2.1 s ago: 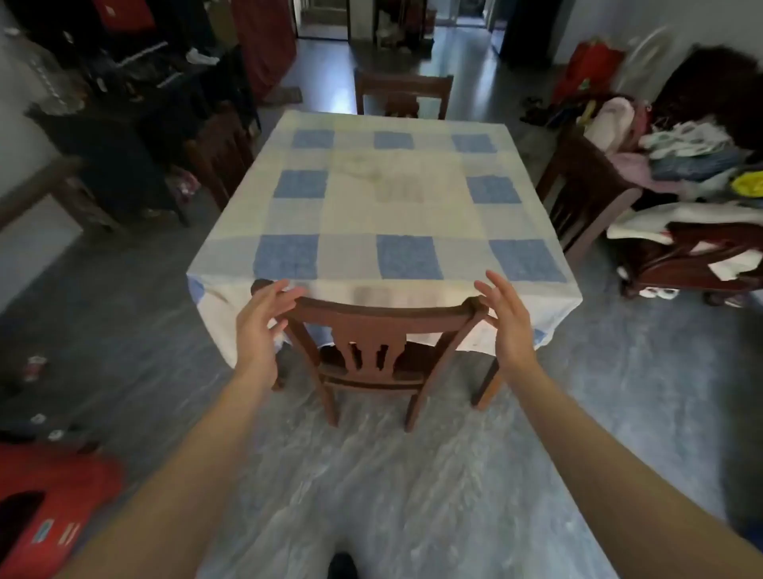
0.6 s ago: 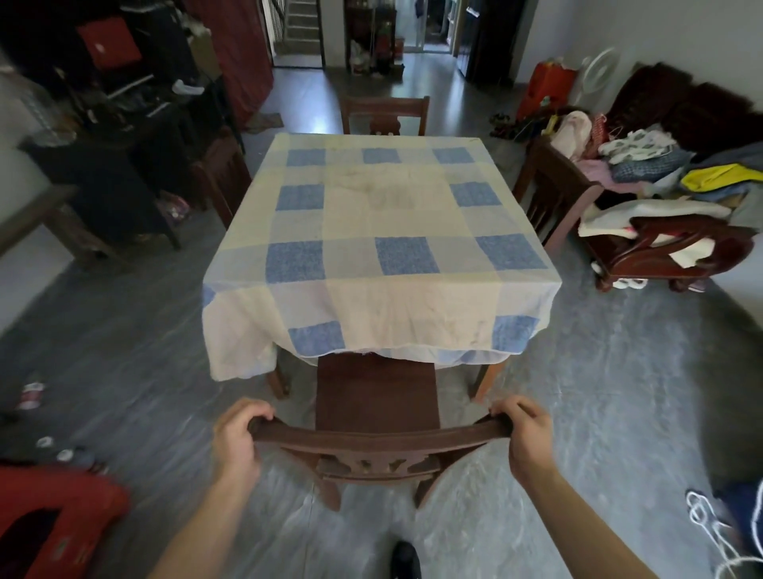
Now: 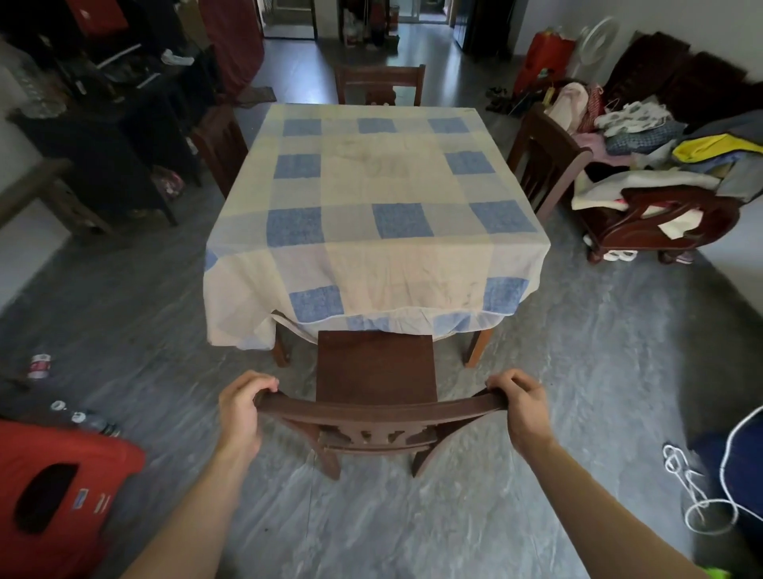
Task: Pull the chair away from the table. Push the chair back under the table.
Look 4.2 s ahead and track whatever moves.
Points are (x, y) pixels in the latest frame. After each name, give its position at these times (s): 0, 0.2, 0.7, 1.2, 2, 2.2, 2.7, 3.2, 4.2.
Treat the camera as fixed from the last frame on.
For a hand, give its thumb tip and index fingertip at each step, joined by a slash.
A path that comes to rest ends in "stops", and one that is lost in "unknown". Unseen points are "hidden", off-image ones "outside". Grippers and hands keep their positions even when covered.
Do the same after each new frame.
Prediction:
brown wooden dining chair: (377, 412) (401, 397) stops
brown wooden dining chair: (544, 165) (544, 165) (544, 165) (544, 165) (544, 165) (544, 165) (544, 165) (544, 165) (585, 177)
left hand: (272, 385)/(273, 391) (281, 371)/(287, 363) (640, 206)/(644, 208) outside (689, 70)/(694, 67) (651, 76)/(646, 76) (597, 109)/(586, 108) (580, 127)/(571, 130) (642, 149)/(644, 152)
right hand: (489, 385)/(492, 392) (508, 361)/(497, 362) outside outside outside (710, 68)/(698, 65) (603, 71)/(589, 76) (544, 92)/(538, 93) (587, 111)/(599, 107)

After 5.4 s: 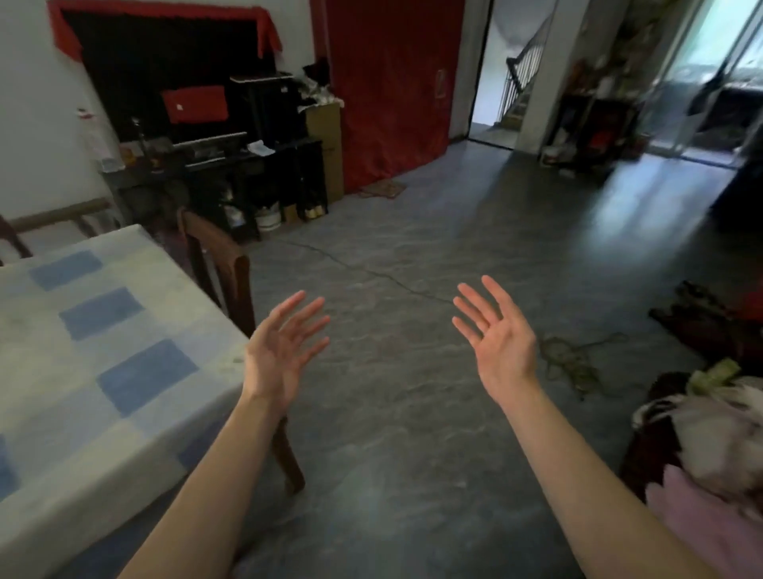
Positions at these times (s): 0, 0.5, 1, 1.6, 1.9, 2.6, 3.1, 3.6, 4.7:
brown wooden dining chair: (224, 281) (224, 281) (224, 281) (224, 281) (224, 281) (225, 286) (236, 288) (281, 276) (289, 284)
left hand: (281, 311)/(307, 295) (360, 196)/(371, 193) (295, 158)/(300, 157) (216, 212)/(208, 211) (221, 240)/(212, 238) (223, 269)/(227, 263) (243, 259)/(249, 252) (297, 242)/(301, 227) (261, 170)/(253, 165)
right hand: (504, 295)/(483, 279) (493, 196)/(481, 190) (370, 149)/(360, 149) (227, 168)/(219, 170) (193, 183)/(185, 187) (171, 222)/(177, 221) (183, 218)/(193, 212) (237, 200)/(245, 201) (242, 146)/(242, 147)

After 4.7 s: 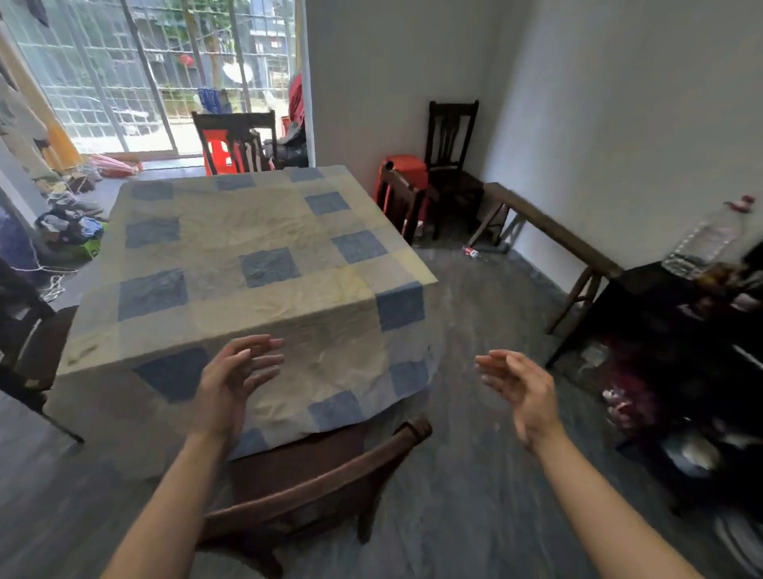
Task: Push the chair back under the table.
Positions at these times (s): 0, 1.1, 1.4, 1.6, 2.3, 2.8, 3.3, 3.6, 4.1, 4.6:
dark wooden dining chair: (401, 203) (401, 203) (401, 203) (401, 203) (401, 203) (401, 203) (401, 203) (401, 203) (402, 200) (422, 200)
left hand: (249, 356)/(271, 342) (618, 197)/(632, 200) (577, 178)/(587, 180) (556, 158)/(563, 159) (475, 117)/(472, 119) (409, 134)/(402, 133) (400, 162)/(388, 167) (411, 190)/(406, 187) (405, 193)/(414, 189) (431, 191)/(439, 192)
right hand: (506, 362)/(489, 358) outside (703, 197)/(681, 195) (664, 162)/(646, 162) (529, 115)/(517, 116) (437, 112)/(427, 118) (387, 140)/(379, 144) (379, 168)/(378, 169) (376, 171)/(386, 167) (400, 170)/(410, 167)

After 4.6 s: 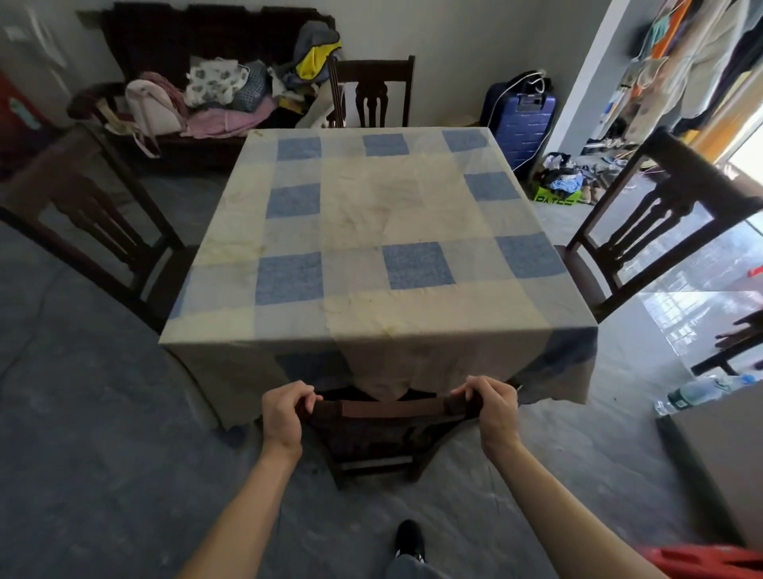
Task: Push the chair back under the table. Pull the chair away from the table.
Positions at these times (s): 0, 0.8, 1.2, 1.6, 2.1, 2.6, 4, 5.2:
dark wooden dining chair: (384, 430) (375, 513) (376, 506) (380, 500) (371, 498) stops
left hand: (310, 388)/(307, 411) (275, 567)/outside (279, 561)/outside (276, 563)/outside (151, 481)/(208, 421) outside outside (56, 101)/(61, 100)
right hand: (468, 381)/(468, 402) (498, 572)/outside (496, 570)/outside (493, 573)/outside (557, 452)/(514, 408) (274, 414)/(241, 377) outside (9, 183)/(25, 179)

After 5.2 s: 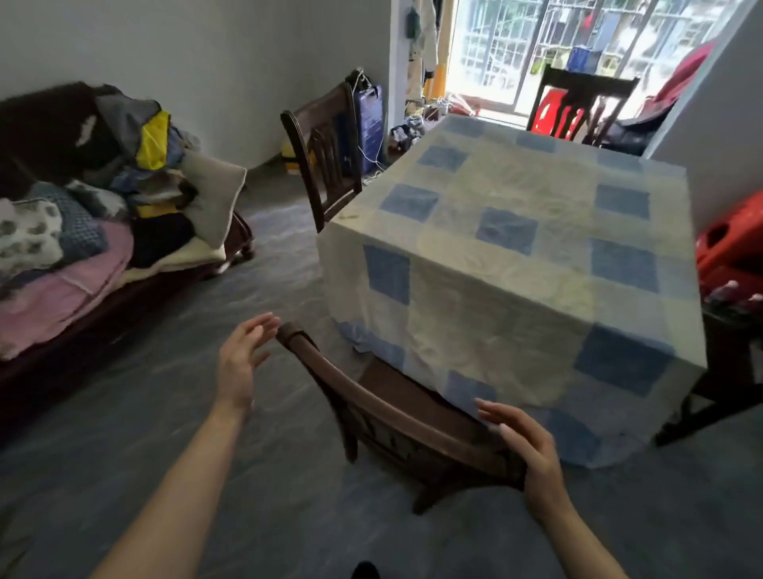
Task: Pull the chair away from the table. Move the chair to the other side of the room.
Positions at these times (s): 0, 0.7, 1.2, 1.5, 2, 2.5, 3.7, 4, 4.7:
brown wooden dining chair: (399, 424) (396, 423) (395, 425) (380, 438) (160, 544) hidden hidden hidden hidden
left hand: (260, 328)/(274, 316) (309, 327)/(316, 335) (304, 331)/(309, 339) (260, 339)/(268, 348) outside unknown
right hand: (497, 427)/(482, 408) (506, 432)/(487, 437) (519, 442)/(501, 456) (517, 423)/(499, 434) (232, 412)/(230, 435) unknown

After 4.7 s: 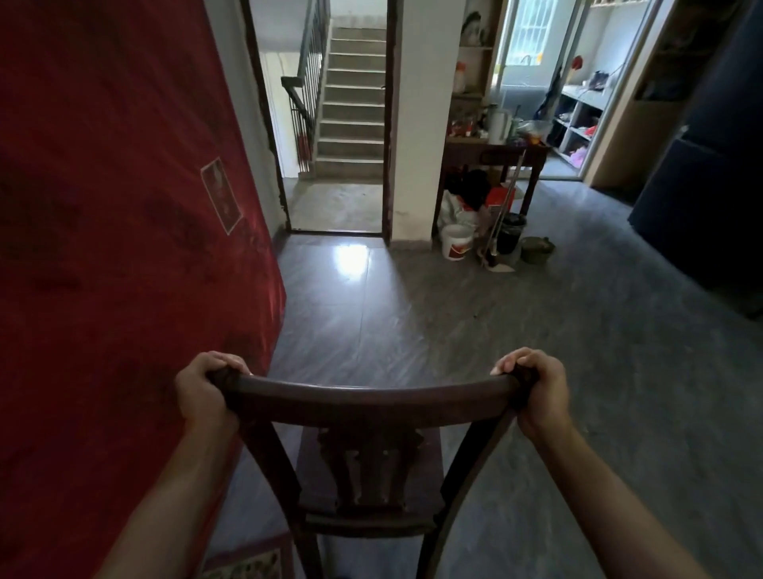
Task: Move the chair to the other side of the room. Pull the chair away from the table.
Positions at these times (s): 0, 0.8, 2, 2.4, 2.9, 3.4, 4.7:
brown wooden dining chair: (370, 460) (313, 348) (315, 441) (315, 441) hidden hidden hidden
left hand: (223, 362)/(236, 367) (229, 310)/(237, 318) (224, 384)/(239, 379) (473, 299)/(503, 293) unknown
right hand: (517, 364)/(506, 373) (428, 331)/(415, 334) (436, 391)/(422, 376) (690, 435)/(669, 398) unknown

